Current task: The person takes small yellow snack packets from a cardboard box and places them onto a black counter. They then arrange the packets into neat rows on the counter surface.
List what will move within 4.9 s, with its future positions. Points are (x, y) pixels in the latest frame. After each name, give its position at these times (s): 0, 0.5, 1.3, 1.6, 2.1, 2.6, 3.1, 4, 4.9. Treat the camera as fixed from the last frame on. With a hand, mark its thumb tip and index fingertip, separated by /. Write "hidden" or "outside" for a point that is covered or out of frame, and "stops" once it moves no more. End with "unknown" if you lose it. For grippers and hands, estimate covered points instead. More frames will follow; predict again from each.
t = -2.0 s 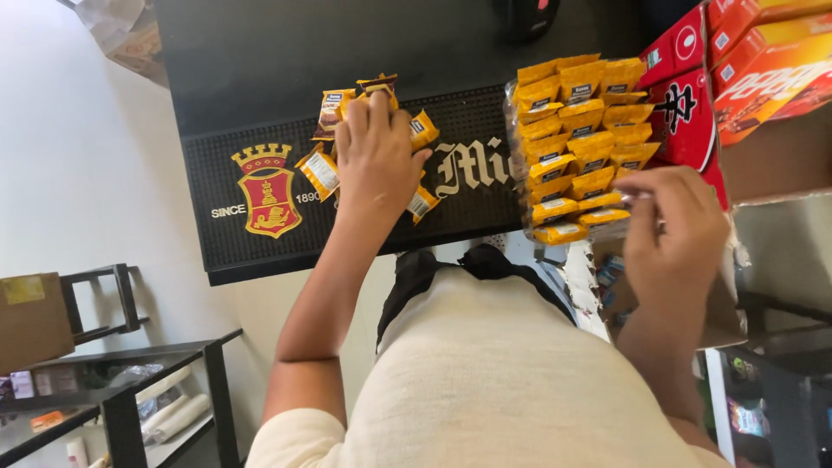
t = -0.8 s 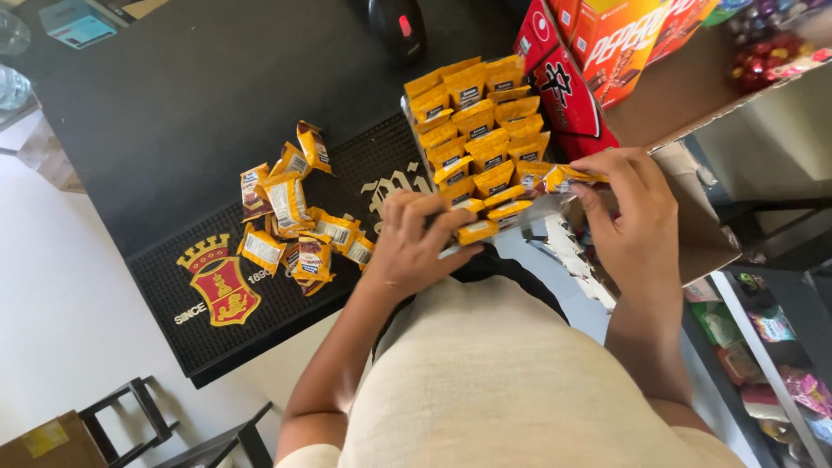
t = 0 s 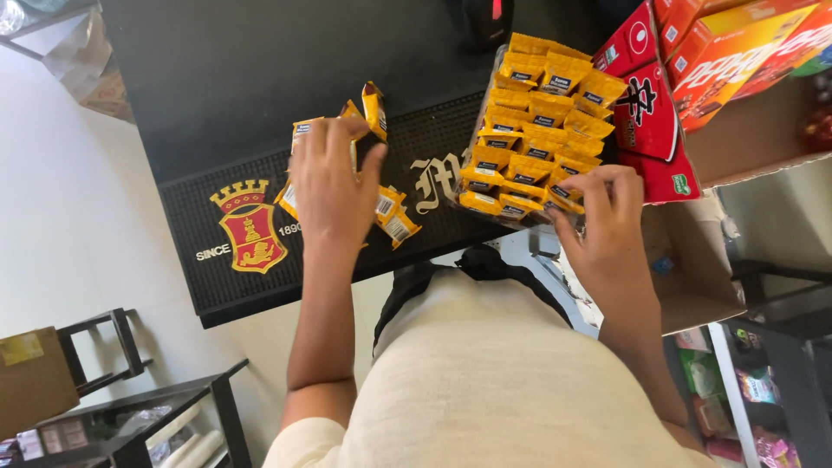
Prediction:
yellow snack packet: (390, 191) (390, 191) (390, 191) (390, 191) (390, 191) (392, 196) (393, 201) (495, 161) (473, 178)
left hand: (380, 149)/(361, 127) (371, 132)/(358, 120) (549, 204)/(553, 195) (545, 200)/(548, 192) (529, 223)/(538, 195) (440, 231)/(428, 183) (403, 213)/(405, 197) (468, 190)/(458, 171) (462, 187)/(473, 159)
right hand: (547, 218)/(564, 191) (536, 222)/(555, 174) (571, 212)/(572, 187) (572, 218)/(579, 195) (539, 233)/(552, 218) (512, 232)/(520, 214) (430, 238)/(423, 204) (514, 169)/(534, 145) (529, 183)/(535, 173)

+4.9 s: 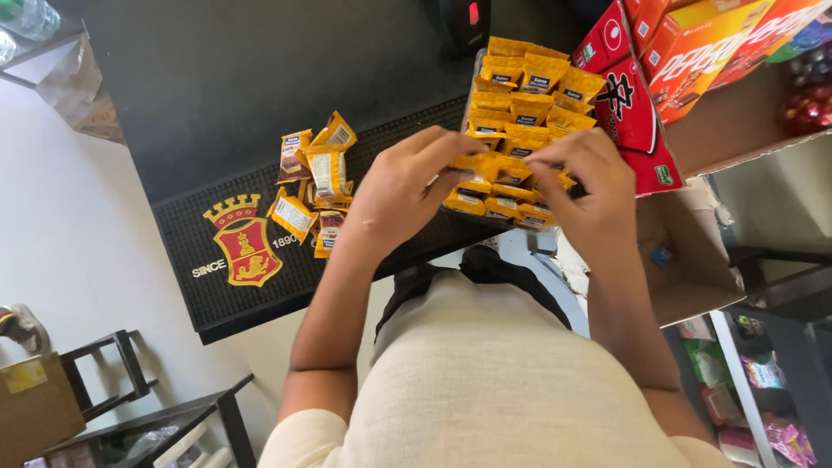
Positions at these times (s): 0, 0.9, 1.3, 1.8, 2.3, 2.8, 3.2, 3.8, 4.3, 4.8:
yellow snack packet: (478, 166) (493, 155) stops
yellow snack packet: (326, 172) (361, 180) (373, 183) (487, 190) (531, 168) (527, 167) (521, 163) (530, 167) stops
yellow snack packet: (386, 223) (386, 223) (386, 223) (386, 223) (386, 223) (386, 223) (386, 223) (386, 223) (386, 223) (366, 239)
left hand: (466, 176)/(477, 148) (369, 173)/(340, 140) (380, 199)/(352, 169) (470, 201)/(461, 177) (505, 200)/(499, 171) (507, 216)/(492, 171) (500, 217)/(480, 168) (364, 207)/(338, 173) (352, 216)/(343, 190) (349, 193)/(336, 203)
right hand: (533, 171)/(539, 161) (497, 188)/(486, 167) (446, 221)/(432, 195) (511, 192)/(521, 175) (547, 156)/(544, 145) (520, 180)/(530, 143) (509, 176)/(525, 134) (509, 181)/(516, 157) (412, 238)/(395, 228) (372, 263)/(361, 225)

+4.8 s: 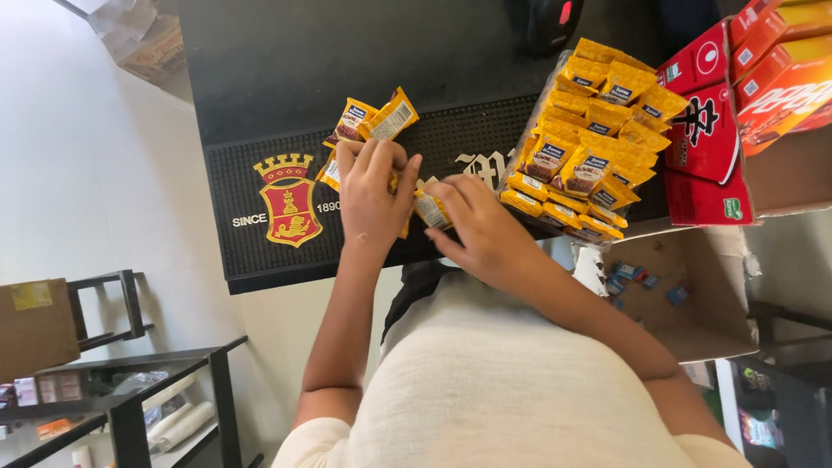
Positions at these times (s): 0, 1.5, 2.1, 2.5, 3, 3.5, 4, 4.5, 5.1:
yellow snack packet: hidden (749, 161) (749, 124) (675, 85) (663, 95) stops
yellow snack packet: hidden (820, 167) (817, 116) (713, 71) (752, 105) (716, 111) (730, 140) (678, 143) hidden
yellow snack packet: (430, 208) (657, 166) stops
yellow snack packet: (391, 117) (391, 117) (391, 117) (391, 117) (391, 117) (391, 117) (391, 117) (435, 74) (512, 122)
yellow snack packet: hidden hidden (787, 77) (788, 47) outside stops
left hand: (417, 156)/(402, 165) (678, 110)/(693, 44) (698, 53)/(688, 28) (685, 87)/(687, 56) (730, 113)/(733, 79) (724, 86)/(733, 59) (763, 107)/(798, 97) (564, 101)/(576, 74) (528, 139)/(537, 108)
right hand: (430, 233)/(428, 192) (786, 143)/(795, 148) (803, 96)/(819, 91) (703, 69)/(720, 58) (769, 103)/(791, 62) (790, 129)/(810, 97) (734, 189)/(755, 153) (691, 178)/(701, 158) (635, 175)/(640, 146)

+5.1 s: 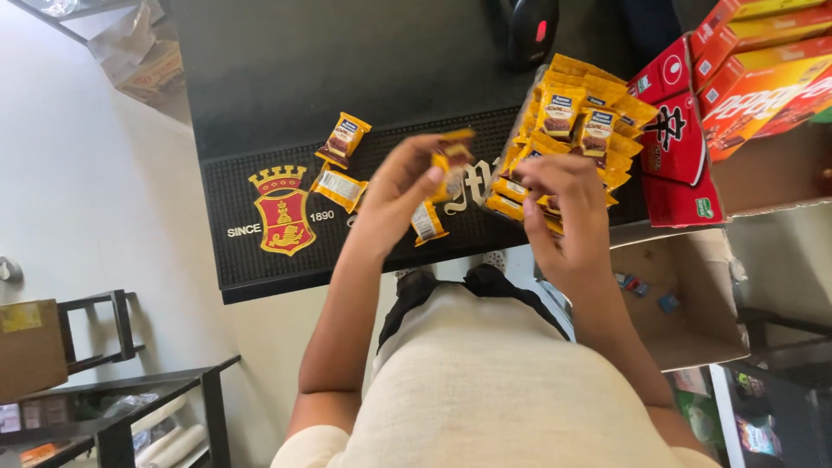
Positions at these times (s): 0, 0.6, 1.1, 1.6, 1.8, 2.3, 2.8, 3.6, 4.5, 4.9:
yellow snack packet: (426, 222) (426, 222) (426, 222) (426, 222) (426, 222) (426, 222) (386, 223) (337, 223) (603, 160) (572, 178)
yellow snack packet: (451, 156) (578, 163) (631, 161) (631, 126) (622, 124) (625, 124) (593, 128) stops
yellow snack packet: (342, 139) (342, 139) (342, 139) (342, 139) (342, 139) (342, 139) (342, 139) (293, 145) hidden hidden
yellow snack packet: (339, 187) (339, 187) (339, 187) (339, 187) (339, 187) (339, 187) (339, 187) hidden (370, 127) (401, 142)
yellow snack packet: (559, 112) (559, 112) (559, 112) (556, 105) (554, 102) (551, 96) (510, 102) stops
left hand: (440, 169)/(449, 142) (563, 170)/(549, 125) (627, 161)/(614, 122) (579, 158)/(594, 131) (581, 154)/(585, 132) (556, 119)/(566, 82) (423, 175)/(423, 139) (341, 179)/(318, 131) (368, 142)/(368, 104) (394, 156)/(397, 125)
right hand: (527, 199)/(522, 173) (623, 212)/(667, 195) (592, 214)/(621, 189) (611, 170)/(621, 158) (603, 171)/(611, 158) (599, 169)/(617, 139) (541, 185)/(552, 153) (368, 242)/(358, 212) (596, 184)/(627, 159) (568, 194)/(596, 193)

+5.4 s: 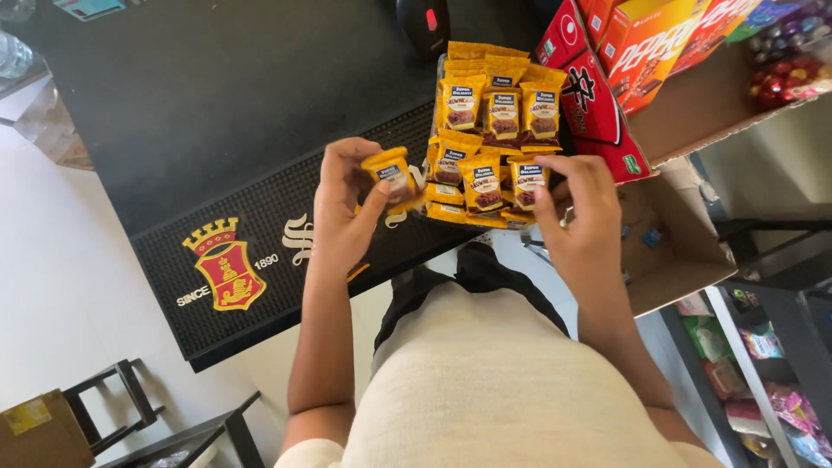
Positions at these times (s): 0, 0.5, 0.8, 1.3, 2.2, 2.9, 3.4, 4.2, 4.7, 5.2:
yellow snack packet: hidden (342, 210) (342, 210) (342, 210) (315, 235) (338, 242) (404, 246) (579, 88) (621, 85) (621, 85)
yellow snack packet: (393, 177) (450, 216) (449, 213) (480, 194) (466, 145) (488, 146) (488, 146) hidden hidden hidden
yellow snack packet: (339, 265) (339, 265) (339, 265) (339, 265) hidden hidden hidden (529, 91) (569, 88) (569, 88)
left hand: (387, 184)/(375, 149) (485, 218)/(470, 180) (479, 215)/(477, 192) (469, 188)/(476, 147) (338, 227)/(322, 210) (362, 252)/(327, 226) (414, 251)/(396, 193) (527, 133)/(530, 100) (545, 109)/(553, 113) (535, 151)/(530, 129)
right hand: (537, 189)/(542, 164) (529, 213)/(538, 195) (520, 215)/(524, 204) (493, 201)/(505, 166) (474, 132)/(483, 115) (369, 263)/(351, 245) (436, 258)/(418, 240) (563, 138)/(572, 101) (564, 199)/(580, 150) (579, 162)/(585, 139)

